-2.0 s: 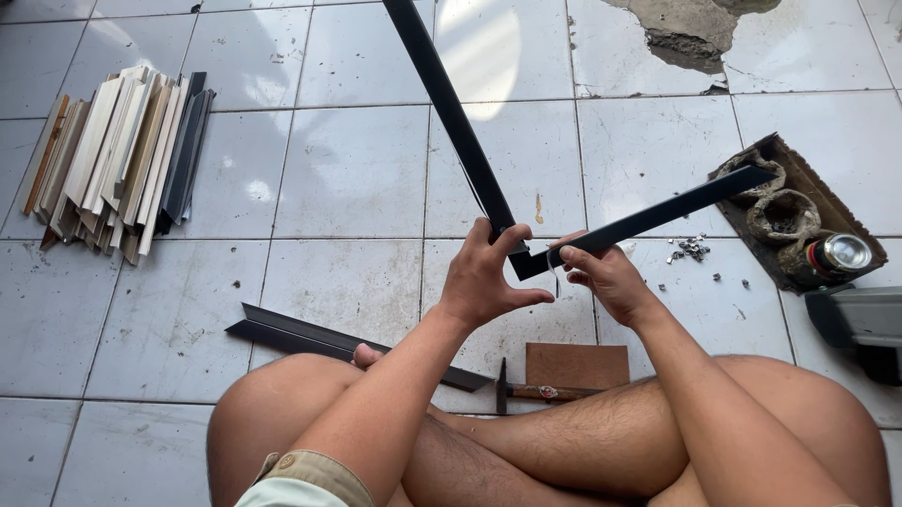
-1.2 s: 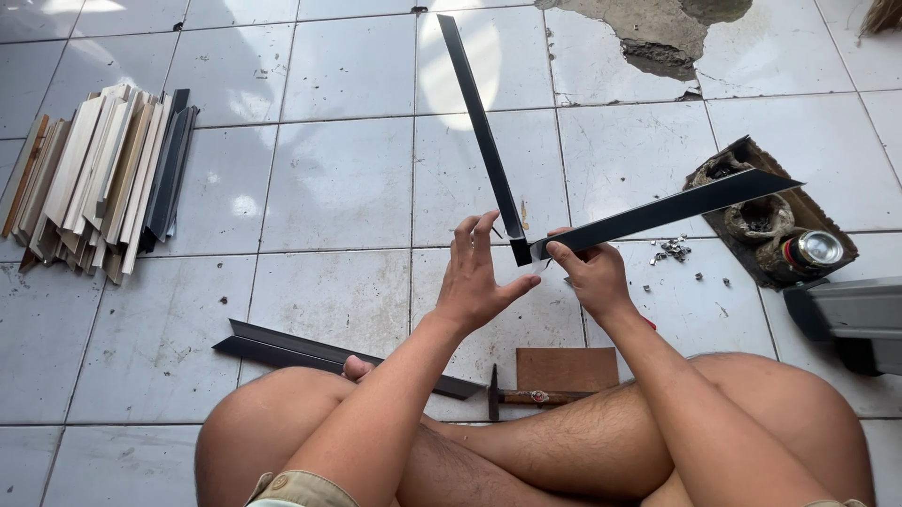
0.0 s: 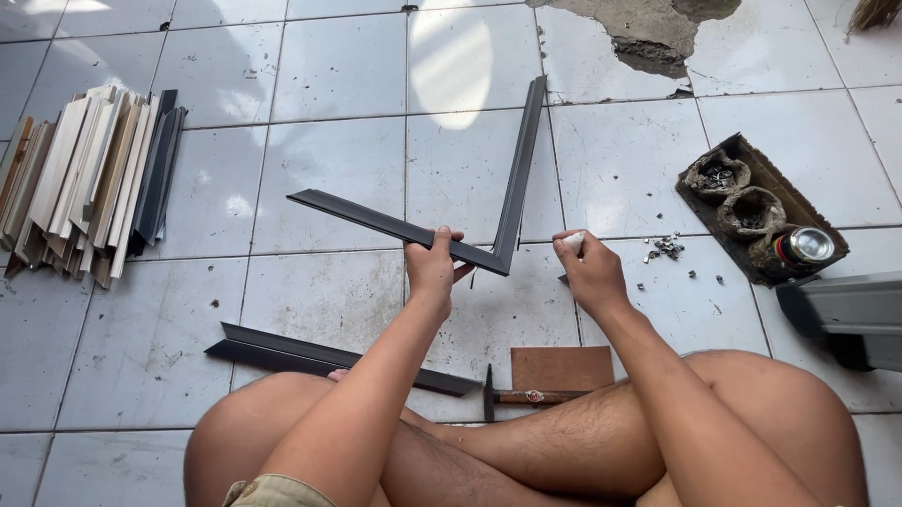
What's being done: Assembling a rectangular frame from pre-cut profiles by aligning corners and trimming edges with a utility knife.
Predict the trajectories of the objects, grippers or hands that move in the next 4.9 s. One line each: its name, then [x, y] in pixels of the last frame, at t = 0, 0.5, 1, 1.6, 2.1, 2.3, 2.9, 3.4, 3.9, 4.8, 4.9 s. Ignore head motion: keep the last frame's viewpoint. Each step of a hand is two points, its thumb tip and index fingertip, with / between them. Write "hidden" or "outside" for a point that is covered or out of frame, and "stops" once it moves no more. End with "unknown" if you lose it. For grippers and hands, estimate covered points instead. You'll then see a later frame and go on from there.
L-shaped dark frame half: [499, 262] [494, 270] [494, 270] [494, 270] [494, 271] [493, 271] [501, 266] [502, 265] [522, 274] [547, 244] [548, 248]
small white glue bottle: [572, 244] [523, 281] [524, 282] [524, 279] [525, 280] [525, 282] [610, 248] [613, 261] stops
left hand: [443, 230]/[435, 235] [440, 235]/[429, 240] [441, 232]/[429, 237] [441, 231]/[429, 238] [440, 233]/[428, 239] [439, 233]/[427, 239] [441, 233]/[431, 240] [442, 233]/[432, 239] [462, 239]/[454, 244] [529, 233]/[539, 214] [511, 221]/[525, 206]
right hand: [560, 243]/[556, 243] [517, 291]/[522, 289] [515, 292]/[521, 286] [516, 289]/[521, 292] [514, 289]/[521, 295] [515, 292]/[521, 296] [602, 258]/[605, 242] [624, 249]/[644, 225] [521, 262]/[542, 262] [529, 254]/[539, 241] [540, 244]/[541, 239]

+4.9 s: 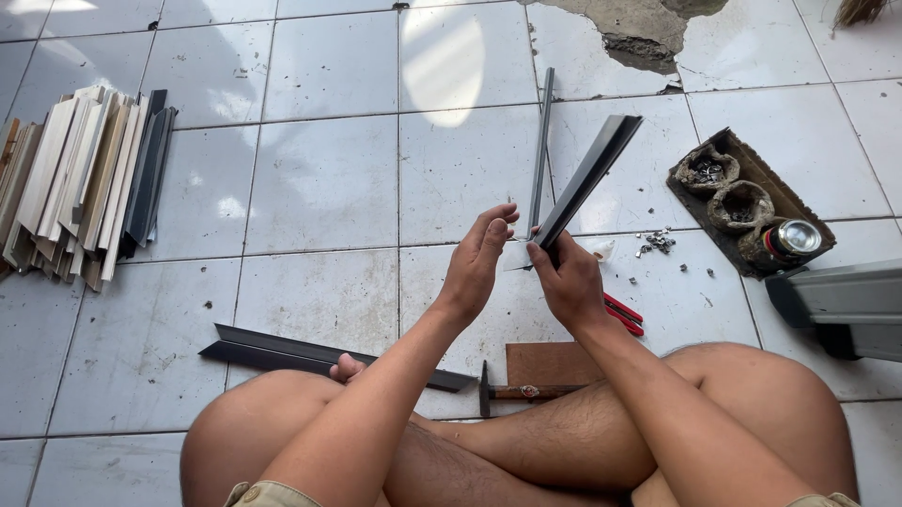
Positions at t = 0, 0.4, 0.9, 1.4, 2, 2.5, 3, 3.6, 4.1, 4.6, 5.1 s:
L-shaped dark frame half: [538, 245] [511, 275] [500, 259] [508, 248] stops
long dark mitred profile: [338, 355] [338, 355] [338, 355] [338, 355] [375, 314] [415, 256] [409, 241] [416, 228] [416, 228] [416, 228] [399, 222]
short dark mitred profile: [273, 361] [273, 361] [273, 361] [273, 361] [273, 361] [273, 361] [273, 361] [379, 343] [531, 225] [552, 226] [548, 231]
left hand: [502, 219]/[516, 203] [457, 234]/[456, 249] [438, 235]/[438, 246] [452, 251]/[452, 264] [452, 314]/[448, 308] [473, 305]/[466, 290] [406, 231]/[401, 221] [362, 244]/[353, 238] [500, 271]/[491, 258] [516, 252]/[515, 238] [471, 263]/[469, 224]
right hand: [532, 241]/[533, 236] [545, 233]/[522, 239] [554, 231]/[534, 245] [485, 298]/[484, 282] [482, 329]/[482, 311] [505, 311]/[507, 283] [490, 300]/[490, 300] [411, 355]/[407, 331] [621, 262]/[631, 236] [514, 287]/[517, 274] [530, 273]/[539, 266]

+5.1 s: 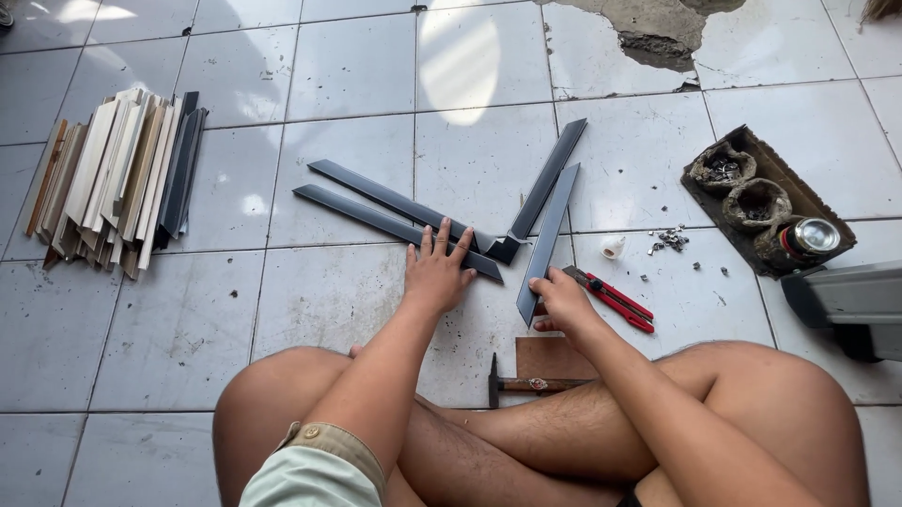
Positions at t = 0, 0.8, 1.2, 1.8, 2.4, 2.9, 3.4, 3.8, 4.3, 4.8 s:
long dark mitred profile: [399, 230] [412, 256] [402, 257] [401, 253] [398, 254] [393, 261] [393, 271] stops
short dark mitred profile: [548, 239] [536, 205] [530, 199] [533, 198] [533, 203] [534, 204] [531, 210] [531, 201] [517, 201] [515, 202]
left hand: [472, 271]/[470, 231] [497, 279]/[500, 259] [520, 293]/[516, 273] [516, 275]/[512, 273] [481, 262]/[479, 262] [483, 285]/[487, 262] [488, 304]/[490, 279] [493, 270]/[488, 254] [501, 263]/[495, 249] [500, 265]/[494, 250]
right hand: [530, 281]/[541, 274] [540, 247]/[526, 252] [541, 240]/[517, 249] [540, 237]/[519, 246] [511, 282]/[507, 255] [511, 288]/[512, 285] [525, 294]/[546, 286] [531, 280]/[548, 277] [509, 265]/[514, 275] [518, 272]/[526, 261]

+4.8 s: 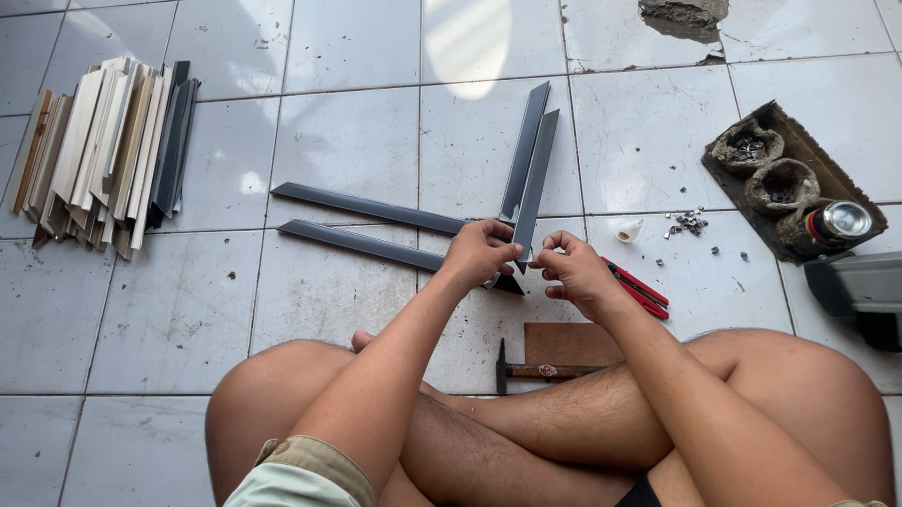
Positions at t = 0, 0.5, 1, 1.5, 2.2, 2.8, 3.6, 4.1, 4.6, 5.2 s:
long dark mitred profile: [400, 253] [400, 253] [400, 253] [400, 253] [400, 253] [400, 253] [404, 251] [406, 245] [378, 249] [375, 247]
short dark mitred profile: [536, 186] [537, 188] [542, 185] [543, 186] [548, 186] [532, 192] [550, 179] [553, 182] [554, 184] [560, 176]
left hand: [516, 252]/[509, 236] [505, 246]/[514, 237] [532, 265]/[521, 245] [531, 267]/[524, 249] [519, 245]/[519, 257] [526, 267]/[521, 275] [496, 283]/[499, 263] [503, 263]/[508, 241] [475, 262]/[482, 230] [519, 265]/[503, 262]
right hand: [535, 259]/[543, 248] [527, 262]/[524, 239] [543, 231]/[543, 247] [537, 245]/[534, 242] [530, 253]/[526, 269] [526, 284]/[540, 301] [555, 254]/[570, 285] [535, 260]/[544, 272] [552, 265]/[571, 272] [545, 247]/[573, 234]

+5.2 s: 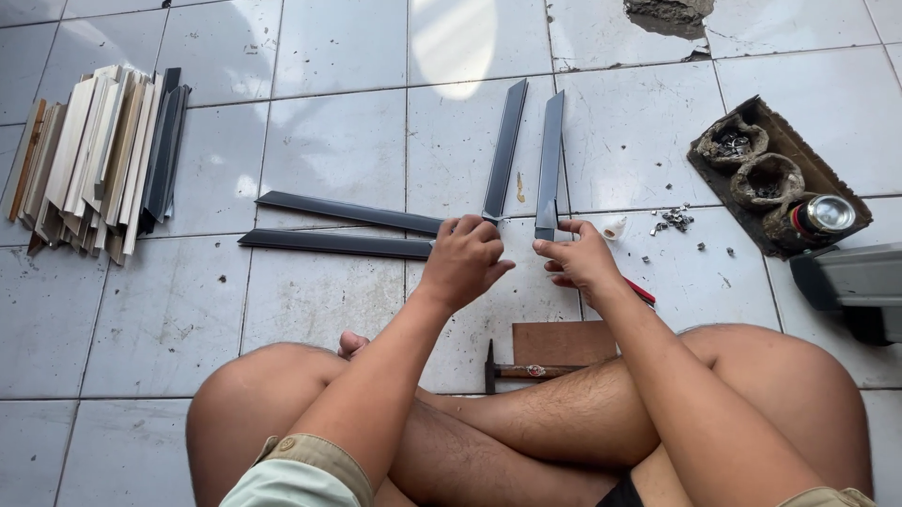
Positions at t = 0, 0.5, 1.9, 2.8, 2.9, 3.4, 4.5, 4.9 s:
long dark mitred profile: [365, 245] [368, 247] [397, 255] stops
short dark mitred profile: [550, 172] [547, 172] [534, 184] stops
left hand: [510, 261]/[494, 259] [467, 268]/[473, 250] [510, 280]/[509, 263] [507, 280]/[509, 263] [507, 279]/[510, 264] [508, 282]/[510, 264] [516, 276]/[538, 259] [515, 273]/[535, 256]
right hand: [535, 243]/[564, 229] [539, 237]/[546, 240] [538, 260]/[545, 274] [537, 261]/[544, 276] [538, 258]/[544, 275] [537, 260]/[545, 277] [553, 275]/[544, 286] [550, 279]/[538, 285]

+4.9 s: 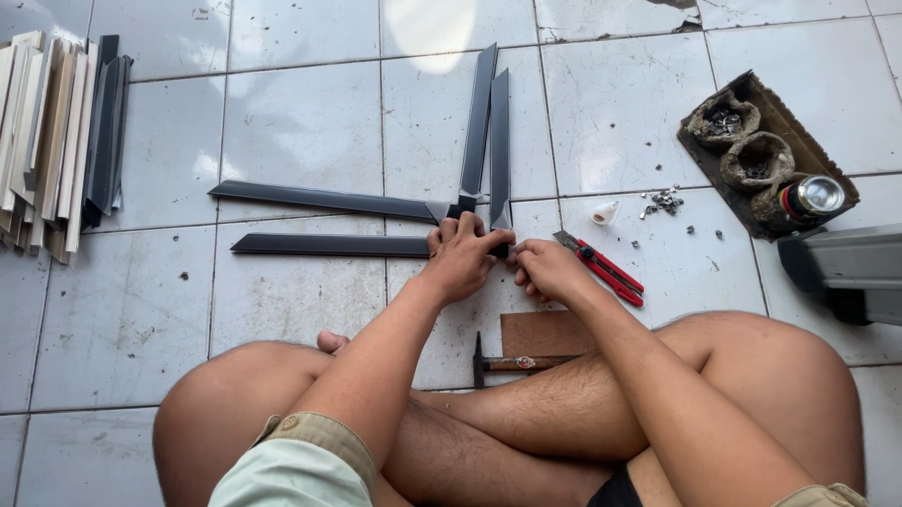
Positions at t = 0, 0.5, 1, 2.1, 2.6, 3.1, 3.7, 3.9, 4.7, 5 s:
small white glue bottle: [603, 214] [603, 214] [603, 214] [603, 201] [528, 268] [524, 274] [523, 272] [524, 273] [540, 256] [599, 198]
right hand: [525, 261]/[513, 267] [521, 272]/[513, 271] [528, 263]/[519, 257] [599, 210]/[598, 196] [534, 284]/[535, 270] [529, 288]/[541, 284] [529, 287]/[541, 284] [530, 286]/[541, 284] [548, 272]/[552, 259] [595, 207]/[605, 192]

